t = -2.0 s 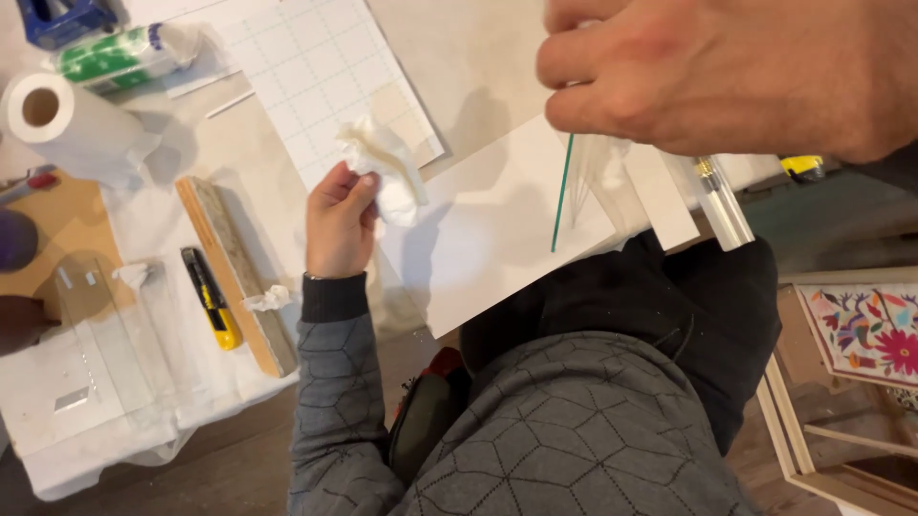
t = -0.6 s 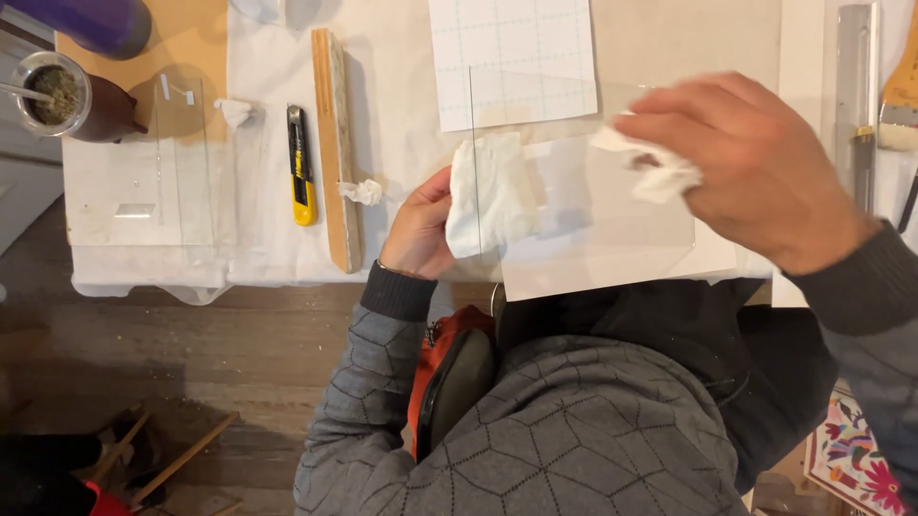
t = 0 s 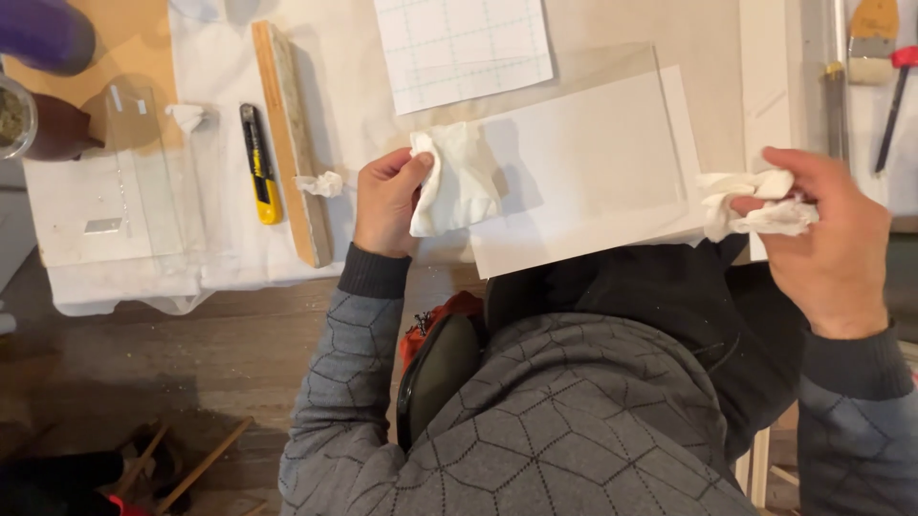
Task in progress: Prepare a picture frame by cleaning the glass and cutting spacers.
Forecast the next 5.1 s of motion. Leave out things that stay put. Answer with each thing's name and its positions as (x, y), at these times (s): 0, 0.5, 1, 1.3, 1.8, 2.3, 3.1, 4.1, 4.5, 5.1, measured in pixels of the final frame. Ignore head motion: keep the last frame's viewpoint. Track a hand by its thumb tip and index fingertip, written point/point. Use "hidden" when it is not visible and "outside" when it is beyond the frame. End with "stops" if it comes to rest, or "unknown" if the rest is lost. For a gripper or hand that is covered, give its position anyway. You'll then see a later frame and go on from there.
clear glass pane: (556, 155) (617, 150) (596, 138) (603, 129) (610, 134) stops
folded white paper towel: (453, 178) (524, 159) (500, 148) (510, 136) (520, 157) (517, 154) (518, 152) (521, 156) (519, 152) (515, 137)
crumpled white paper towel: (753, 204) (739, 194) (663, 147) (675, 145) (671, 145) (613, 161) (620, 161) (543, 230) (554, 221) (517, 192)
left hand: (426, 158)/(437, 156) (493, 145)/(502, 145) (462, 142)/(471, 123) (463, 137)/(470, 113) (505, 147)/(508, 144) stops
right hand: (738, 201)/(764, 157) (743, 187)/(757, 149) (675, 164)/(671, 152) (689, 162)/(676, 154) (675, 163)/(666, 145) (604, 187)/(607, 169) (612, 184)/(611, 168) (568, 215)/(558, 200) (578, 215)/(561, 200) (547, 197)/(546, 182)

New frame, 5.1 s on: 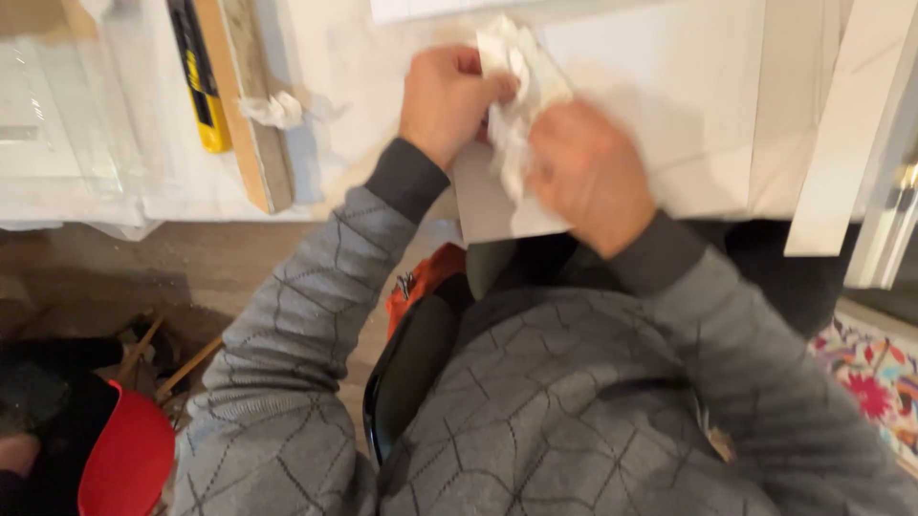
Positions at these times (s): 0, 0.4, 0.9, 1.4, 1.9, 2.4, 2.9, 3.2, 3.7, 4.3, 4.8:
folded white paper towel: (522, 75) (526, 90) (522, 98) (514, 78) (523, 99) (513, 87) (526, 98) (514, 89) (529, 100) (524, 87) (523, 95)
crumpled white paper towel: (514, 155) (504, 188) (583, 171) (521, 137) (537, 206) (582, 120) (525, 186) (552, 134) (545, 187) (502, 162) (580, 169)
right hand: (551, 165)/(552, 147) (546, 183)/(543, 170) (582, 176)/(558, 156) (560, 152)/(558, 130) (572, 191)/(550, 177) (598, 152)/(585, 135) (554, 177)/(552, 167) (589, 155)/(582, 136) (576, 189)/(564, 178) (552, 173)/(541, 155) (602, 181)/(568, 160)

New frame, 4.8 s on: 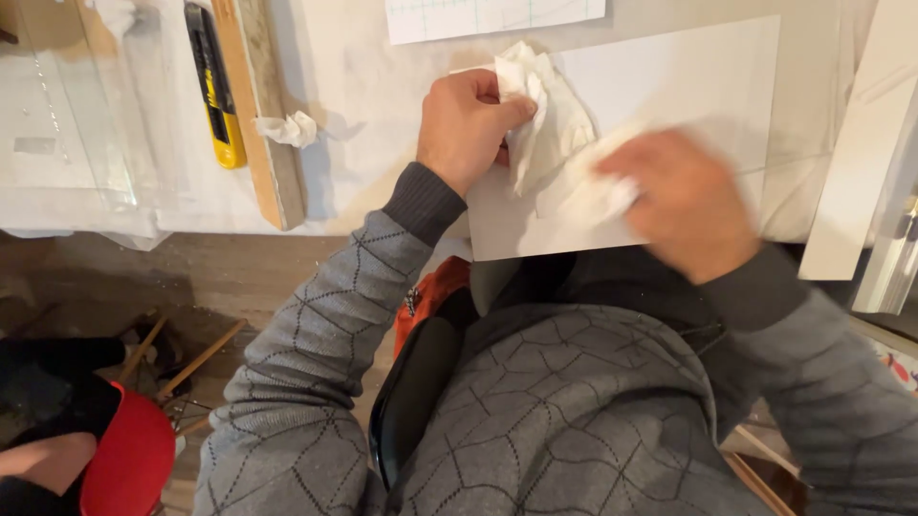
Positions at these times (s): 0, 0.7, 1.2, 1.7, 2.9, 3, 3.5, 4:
clear glass pane: (666, 103) (661, 101) (666, 100) (671, 107) (792, 140) (780, 144) (692, 257) (696, 302)
folded white paper towel: (545, 112) (541, 110) (540, 94) (550, 105) (533, 122) (540, 127) (575, 212) (603, 275)
crumpled white paper towel: (600, 186) (581, 210) (584, 131) (524, 202) outside outside (838, 322) (770, 378)
left hand: (531, 104)/(524, 109) (526, 102)/(521, 104) (531, 98)/(523, 100) (531, 99)/(524, 105) (526, 110)/(530, 105) (535, 113)/(535, 109) (577, 183)/(587, 178) (601, 264)/(602, 252)
right hand: (621, 199)/(589, 178) (613, 205)/(580, 191) (611, 171)/(596, 150) (577, 206)/(568, 180) outside outside (833, 330)/(832, 309) (762, 381)/(755, 365)

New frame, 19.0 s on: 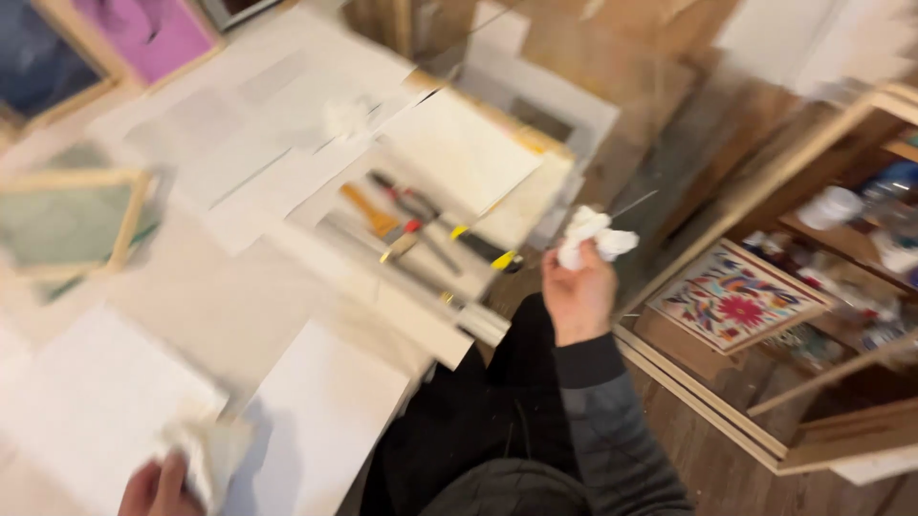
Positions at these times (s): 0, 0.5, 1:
clear glass pane: (538, 115) (426, 241) (344, 344)
folded white paper towel: hidden (191, 378) (235, 432)
crumpled white paper towel: (594, 236) (539, 252) (453, 280)
right hand: (592, 237)/(590, 223) (542, 250)/(534, 245) (451, 288)/(436, 269)

